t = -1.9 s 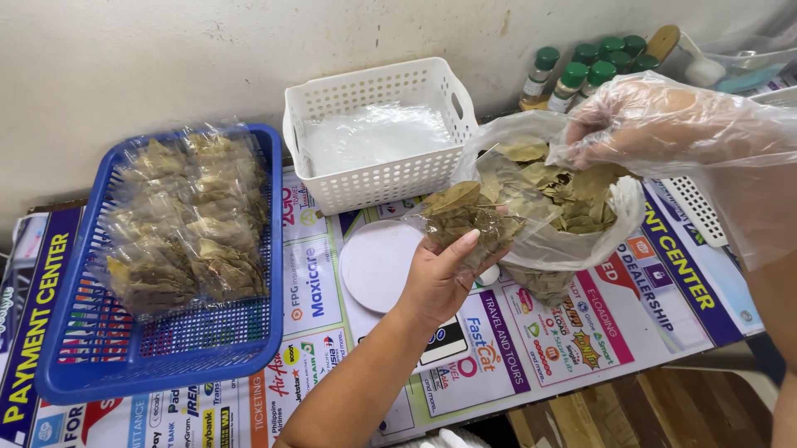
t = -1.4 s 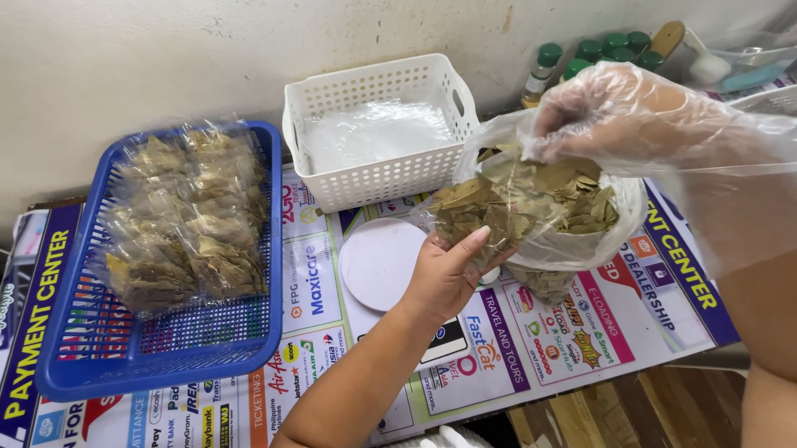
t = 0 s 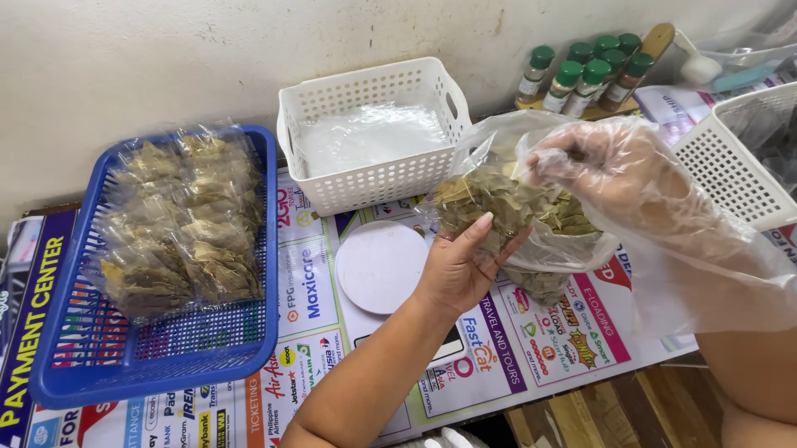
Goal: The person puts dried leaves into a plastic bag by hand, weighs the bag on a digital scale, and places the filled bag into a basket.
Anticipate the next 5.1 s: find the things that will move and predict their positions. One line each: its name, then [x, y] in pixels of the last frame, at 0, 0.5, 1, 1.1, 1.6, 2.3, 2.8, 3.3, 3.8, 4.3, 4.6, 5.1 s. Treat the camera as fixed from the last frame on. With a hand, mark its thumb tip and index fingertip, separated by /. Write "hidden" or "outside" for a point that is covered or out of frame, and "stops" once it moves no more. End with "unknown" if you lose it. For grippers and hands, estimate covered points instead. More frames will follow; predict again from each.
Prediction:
small clear plastic bag of dried leaves: [483, 205] [493, 207] [461, 206] [455, 205] [414, 243] [346, 264] [364, 280] [364, 280] [365, 275] [345, 303] [241, 316] [168, 278]
left hand: [490, 218]/[487, 185] [492, 228]/[492, 196] [467, 214]/[487, 195] [461, 215]/[481, 197] [394, 264]/[406, 226] [343, 296]/[308, 249] [392, 312]/[327, 267] [400, 326]/[313, 267] [405, 324]/[328, 267] [345, 319]/[337, 306] [256, 342]/[206, 305] [121, 347]/[129, 333]
right hand: [538, 170]/[532, 151] [526, 154]/[533, 163] [516, 115]/[530, 119] [520, 146]/[532, 149] [459, 212]/[443, 209] [353, 216]/[364, 223] [377, 217]/[371, 194] [389, 237]/[390, 198] [370, 246]/[377, 242] [343, 316]/[332, 263] [248, 298]/[255, 289] [169, 280]/[169, 274]

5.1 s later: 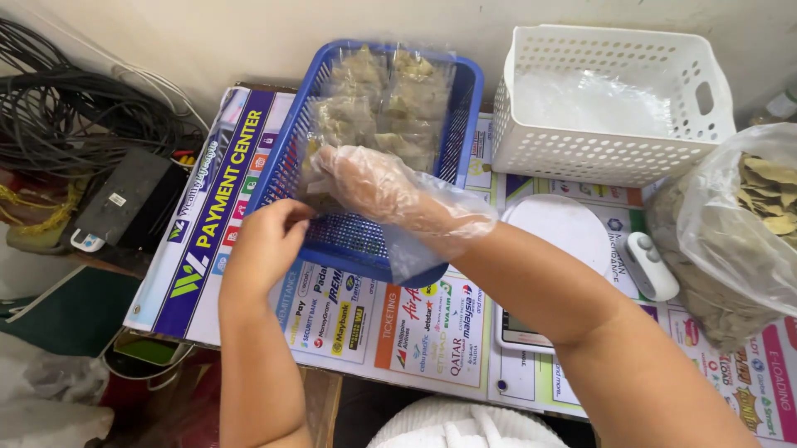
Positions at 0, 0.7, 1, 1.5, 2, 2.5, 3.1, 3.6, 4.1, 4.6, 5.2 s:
small clear plastic bag: hidden hidden hidden hidden hidden [622, 71] [672, 227] [659, 252] [666, 273] [661, 231] [654, 257]
left hand: [304, 223]/[311, 214] [306, 215]/[314, 220] [394, 191]/[374, 194] [567, 103]/[584, 104] [584, 114]/[576, 99] [619, 53]/[639, 37] [676, 182]/[760, 117] [626, 250]/[623, 248] [615, 265]/[600, 272] [625, 244]/[626, 218] [634, 264]/[621, 250]
right hand: [326, 183]/[326, 178] [401, 103]/[428, 117] outside/[794, 102] outside outside outside outside/[715, 238] [680, 265]/[685, 237] [760, 281]/[768, 261] [747, 265]/[731, 245] [718, 312]/[694, 256]

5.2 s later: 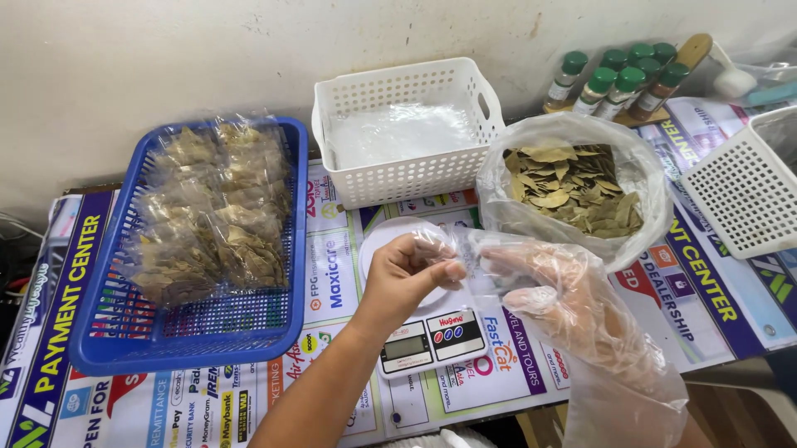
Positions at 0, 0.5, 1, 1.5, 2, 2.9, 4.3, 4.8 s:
small clear plastic bag: [463, 259] [440, 230] [463, 223] [453, 219] [461, 221] [503, 202] [543, 187] [536, 188]
handful of dried leaves: hidden hidden hidden hidden [565, 198] [572, 153] [558, 169] [537, 182]
left hand: [458, 267]/[449, 256] [426, 235]/[413, 225] [434, 224]/[422, 218] [423, 217]/[411, 211] [431, 223]/[413, 217] [463, 199]/[441, 195] [512, 186]/[492, 161] [475, 188]/[486, 161]
right hand: [506, 299]/[485, 252] [626, 204]/[611, 185] [587, 202]/[587, 192] [575, 163]/[568, 137] [569, 195]/[593, 187] [579, 151]/[589, 153] [600, 148]/[583, 145] [604, 149]/[577, 137]

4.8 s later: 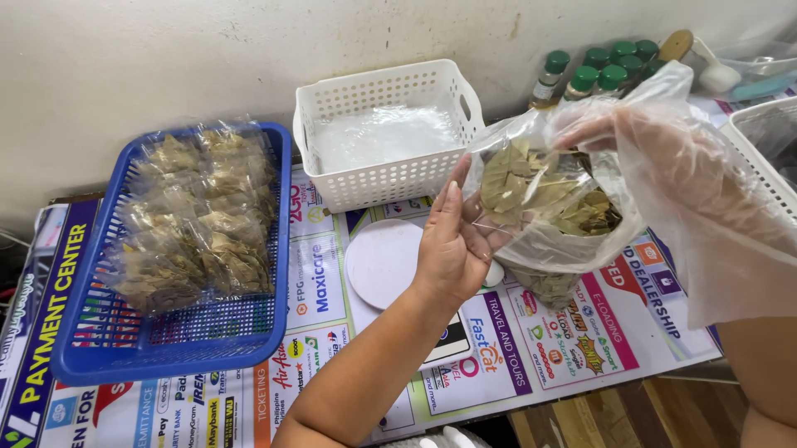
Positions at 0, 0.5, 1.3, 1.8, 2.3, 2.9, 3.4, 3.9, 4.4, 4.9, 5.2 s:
small clear plastic bag: [517, 187] [501, 192] [482, 208] [479, 220] [477, 230] [441, 228] [432, 221] [467, 201] [478, 206] [483, 204] [494, 202]
handful of dried leaves: [517, 180] [493, 201] [480, 211] [478, 222] [472, 229] [441, 228] [432, 221] [467, 201] [478, 208] [482, 209] hidden
handful of dried leaves: hidden hidden hidden hidden hidden hidden hidden [568, 161] [568, 134] [532, 162] [519, 184]
left hand: [455, 188]/[467, 160] [459, 201]/[480, 183] [475, 223]/[471, 200] [495, 248]/[487, 217] [477, 250]/[477, 214] [435, 234]/[422, 214] [444, 233]/[422, 213] [477, 215]/[461, 194] [483, 228]/[464, 192] [489, 224]/[468, 193] [495, 228]/[483, 202]
right hand: [582, 146]/[558, 135] [514, 195]/[526, 125] [551, 211]/[514, 177] [528, 205]/[502, 167] [523, 203]/[489, 206] [545, 157]/[548, 149] [539, 155]/[534, 139] [585, 151]/[586, 138] [590, 115]/[600, 116] [548, 151]/[564, 141] [545, 161]/[545, 169]

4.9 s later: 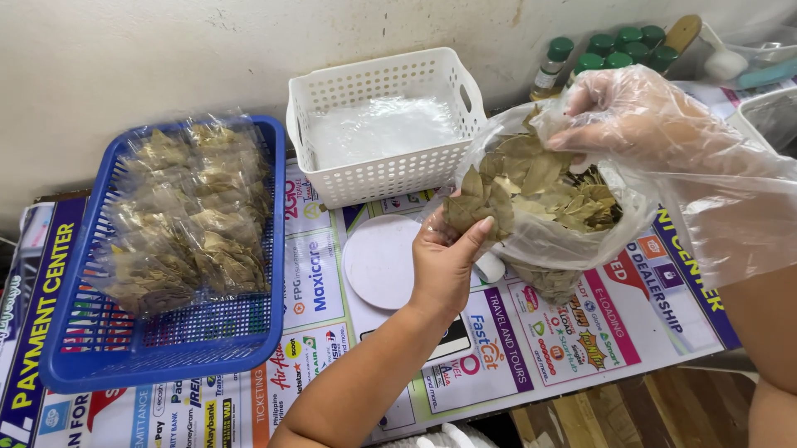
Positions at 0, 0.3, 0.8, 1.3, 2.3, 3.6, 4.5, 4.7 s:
small clear plastic bag: [481, 203] [491, 201] [496, 205] [436, 220] [454, 213] [483, 222] [475, 224] [488, 232]
handful of dried leaves: [532, 159] [517, 182] hidden hidden hidden hidden hidden hidden
handful of dried leaves: hidden hidden hidden hidden [559, 158] [549, 171] [531, 186] [522, 194]
left hand: [486, 223]/[465, 190] [493, 228]/[481, 200] [498, 240]/[473, 196] [438, 243]/[420, 204] [454, 240]/[444, 195] [475, 251]/[463, 186] [465, 250]/[454, 189] [480, 258]/[471, 193]
right hand: [548, 148]/[565, 138] [545, 159]/[545, 166] [529, 141]/[522, 152] [565, 188]/[547, 170] [569, 148]/[559, 144] [555, 155]/[554, 163] [534, 172]/[538, 177] [530, 173]/[529, 176]

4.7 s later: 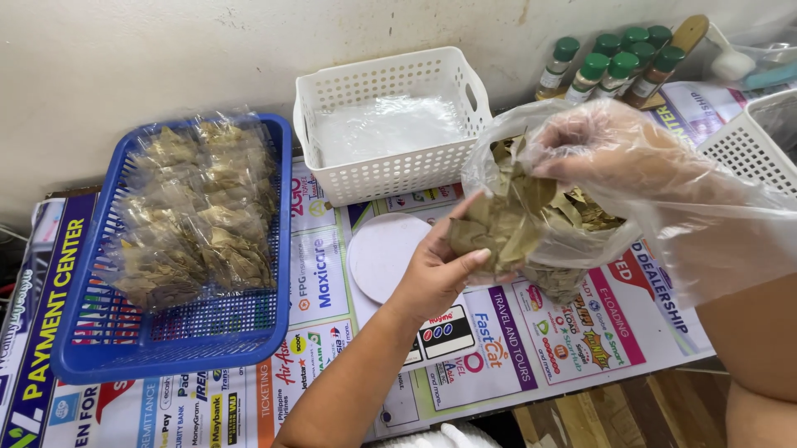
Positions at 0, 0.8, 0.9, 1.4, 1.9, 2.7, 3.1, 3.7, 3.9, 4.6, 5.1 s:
small clear plastic bag: [494, 230] [495, 231] [495, 230] [474, 235] [466, 234] [483, 238] [472, 231] [470, 232] [472, 230] [494, 229] [455, 228]
handful of dried leaves: [529, 193] [516, 209] [517, 213] hidden hidden hidden hidden hidden hidden hidden hidden
handful of dried leaves: hidden hidden hidden hidden [538, 178] [533, 179] [470, 188] [465, 179] [477, 190] hidden hidden
left hand: [486, 256]/[478, 192] [486, 260]/[476, 195] [484, 259]/[474, 194] [477, 255]/[462, 212] [461, 248]/[450, 207] [473, 249]/[467, 204] [468, 244]/[459, 209] [467, 245]/[455, 216] [468, 244]/[456, 206] [486, 249]/[480, 216] [453, 239]/[444, 207]
right hand: [537, 172]/[536, 174] [546, 203]/[543, 202] [543, 187]/[539, 177] [528, 186]/[530, 195] [531, 172]/[534, 180] [543, 173]/[552, 185] [473, 187]/[486, 195] [474, 176]/[471, 176] [490, 201]/[480, 207] [513, 177]/[491, 174] [504, 188]/[490, 186]

